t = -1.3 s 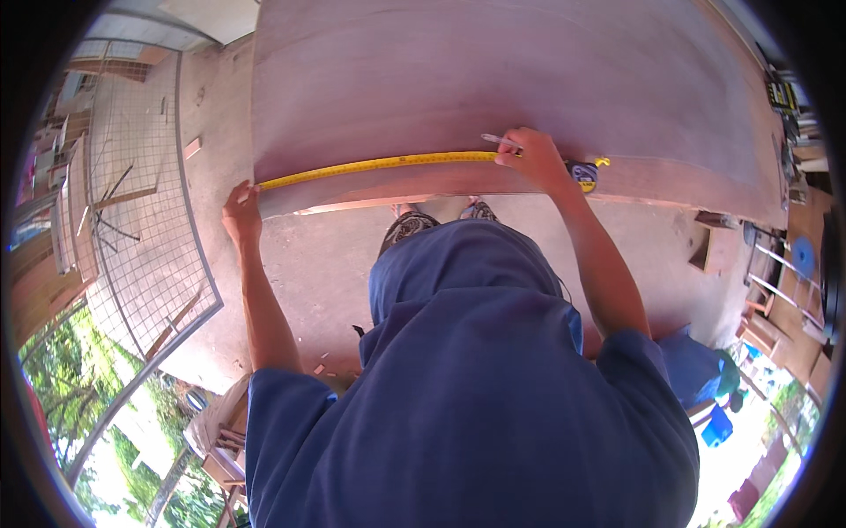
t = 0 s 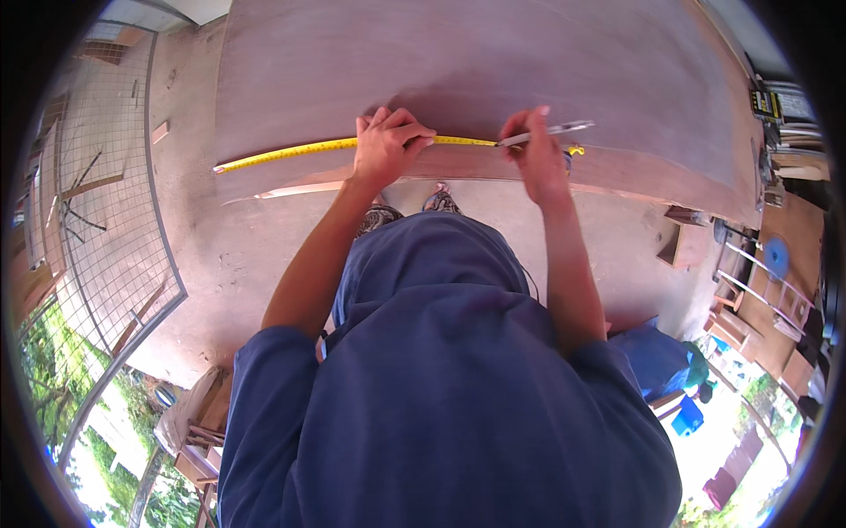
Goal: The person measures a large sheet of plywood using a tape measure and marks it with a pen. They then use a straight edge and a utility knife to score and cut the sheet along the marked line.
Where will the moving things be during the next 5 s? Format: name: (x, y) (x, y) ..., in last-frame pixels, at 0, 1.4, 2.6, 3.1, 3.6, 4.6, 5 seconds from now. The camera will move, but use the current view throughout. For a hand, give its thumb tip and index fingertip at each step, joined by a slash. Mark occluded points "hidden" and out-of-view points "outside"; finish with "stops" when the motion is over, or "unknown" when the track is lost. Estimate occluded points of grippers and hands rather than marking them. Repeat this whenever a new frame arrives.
clear plastic pen: (546, 132) (484, 154) stops
right hand: (527, 107)/(504, 129) (453, 144)/(459, 149) stops

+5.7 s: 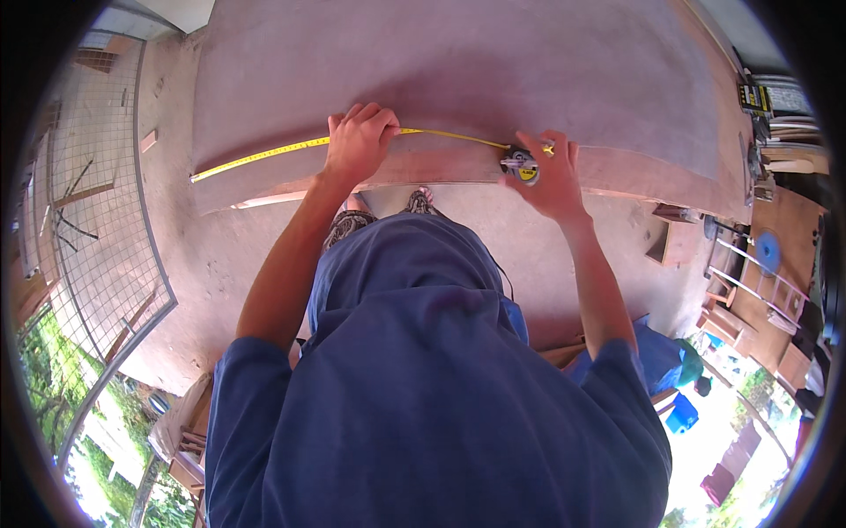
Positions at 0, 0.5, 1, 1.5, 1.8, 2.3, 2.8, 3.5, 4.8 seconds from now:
yellow and grey tape measure: (522, 166) (531, 143) (571, 11) outside outside outside outside stops
clear plastic pen: (517, 162) (531, 150) (576, 30) outside outside outside stops
left hand: (394, 129)/(390, 128) (366, 124)/(347, 125) (241, 25)/(236, 23) outside outside outside outside outside outside
right hand: (513, 167)/(526, 131) (528, 164)/(527, 128) (566, 40)/(561, 13) outside outside stops

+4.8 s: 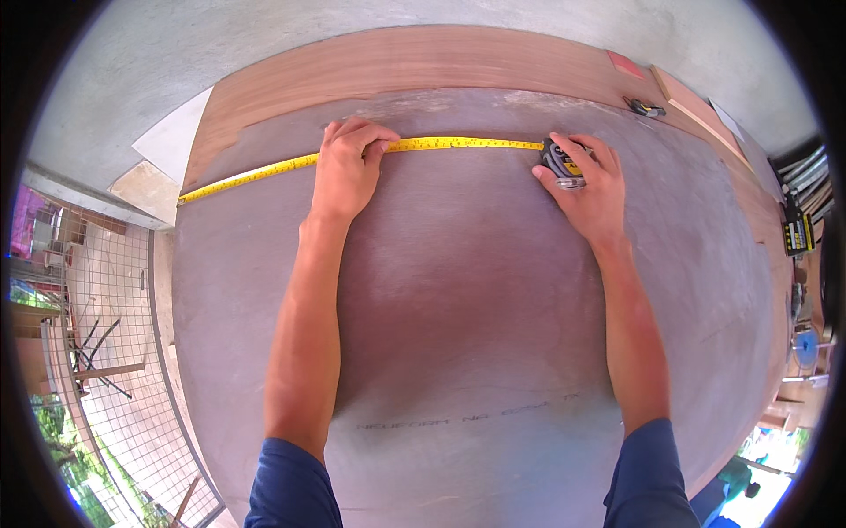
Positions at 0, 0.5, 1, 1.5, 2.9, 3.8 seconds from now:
clear plastic pen: (571, 182) (618, 213) (484, 140) (478, 135) stops
left hand: (379, 142)/(391, 135) (382, 146)/(397, 138) (395, 147)/(400, 137) stops
right hand: (545, 171)/(556, 138) (578, 149)/(578, 132) (432, 140)/(441, 144) stops

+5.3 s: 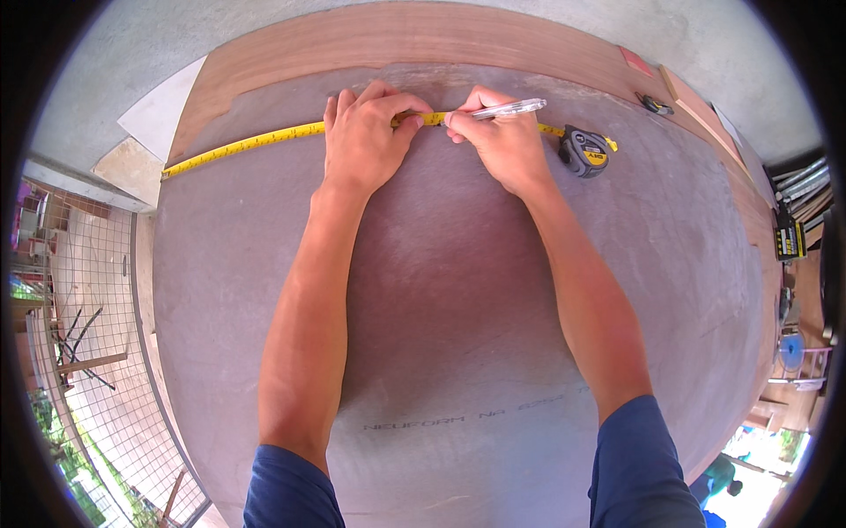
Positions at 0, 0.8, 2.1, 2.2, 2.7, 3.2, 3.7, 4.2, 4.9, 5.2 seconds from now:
yellow and grey tape measure: (584, 152) (584, 152) (496, 418) (484, 431) outside outside outside hidden outside outside
clear plastic pen: (500, 111) (500, 110) (621, 515) (616, 520) outside outside outside outside outside outside
left hand: (414, 120)/(421, 113) (414, 118)/(421, 111) (370, 506)/(367, 501) (367, 515)/(364, 511) outside outside outside outside outside outside
right hand: (451, 118)/(461, 127) (452, 117)/(461, 129) (634, 512)/(612, 516) (622, 519)/(603, 520) outside/(373, 513) outside outside outside outside outside

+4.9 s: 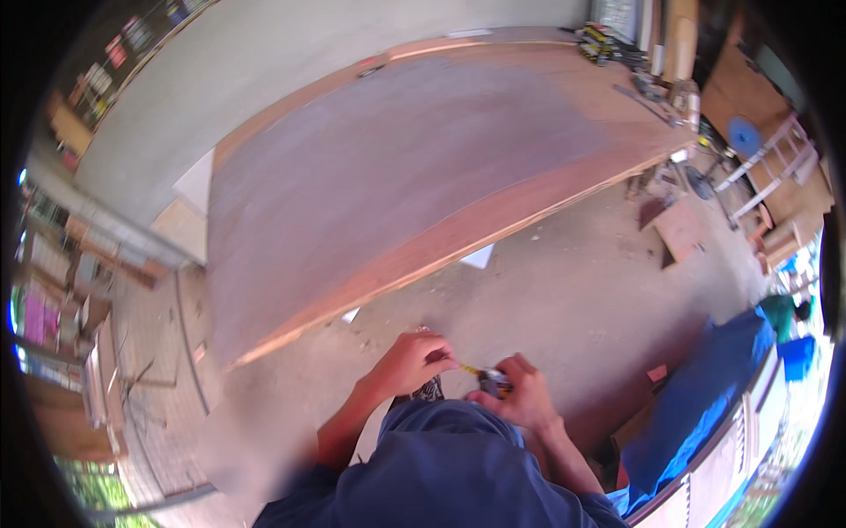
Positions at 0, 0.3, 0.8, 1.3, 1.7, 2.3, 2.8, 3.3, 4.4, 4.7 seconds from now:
yellow and grey tape measure: (494, 383) (485, 289) (467, 216) (612, 139) (621, 129) stops
clear plastic pen: (476, 304) (485, 289) (477, 211) (618, 137) (597, 143) (536, 160) (545, 149) (636, 108) (662, 205) (653, 180)
left hand: (450, 362)/(448, 353) (427, 271)/(426, 255) (459, 225)/(465, 210) (467, 207)/(462, 196) (525, 194)/(514, 187) (543, 166)/(539, 164) (542, 145)/(531, 141) (639, 111)/(625, 89) (664, 217)/(654, 206) (734, 192)/(735, 194)
right hand: (477, 395)/(499, 375) (462, 302)/(490, 291) (455, 229)/(477, 231) (599, 144)/(618, 144) (612, 141)/(625, 133) (560, 175)/(551, 173) (586, 165)/(576, 167) (603, 199)/(598, 198) (660, 216)/(641, 205) (662, 189)/(651, 184)

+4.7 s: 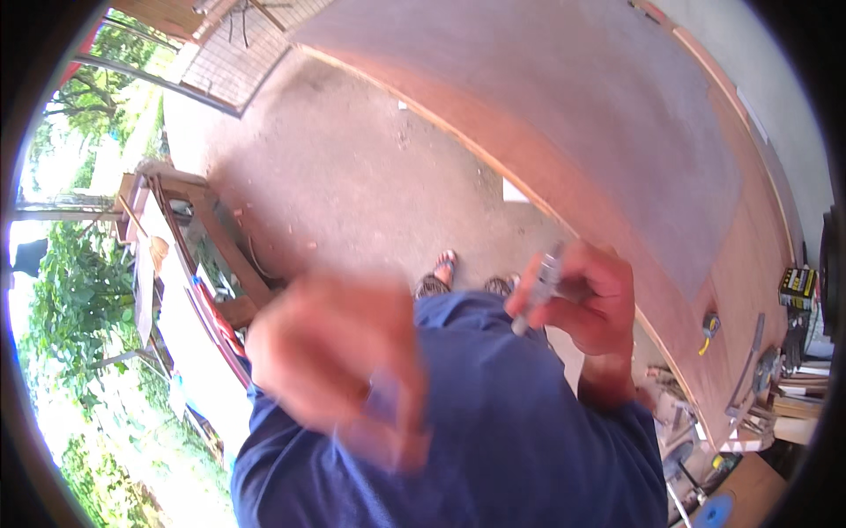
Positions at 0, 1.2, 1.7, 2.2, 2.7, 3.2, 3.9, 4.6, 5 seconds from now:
clear plastic pen: (538, 288) hidden (309, 399) (337, 388) (337, 388) (337, 388) (337, 388) hidden hidden
left hand: (399, 480)/(403, 483) (207, 420)/(239, 385) (181, 397)/(221, 427) (284, 451)/(289, 464) (371, 289)/(357, 302) (329, 278)/(331, 289) outside outside (588, 25)/(592, 11)
right hand: (524, 313)/(529, 285) (361, 477)/(354, 459) (389, 373)/(346, 378) (479, 360)/(459, 351) (494, 289)/(506, 301) (424, 273)/(443, 284) (510, 122)/(549, 127) (498, 120)/(532, 148) (484, 107)/(518, 137)

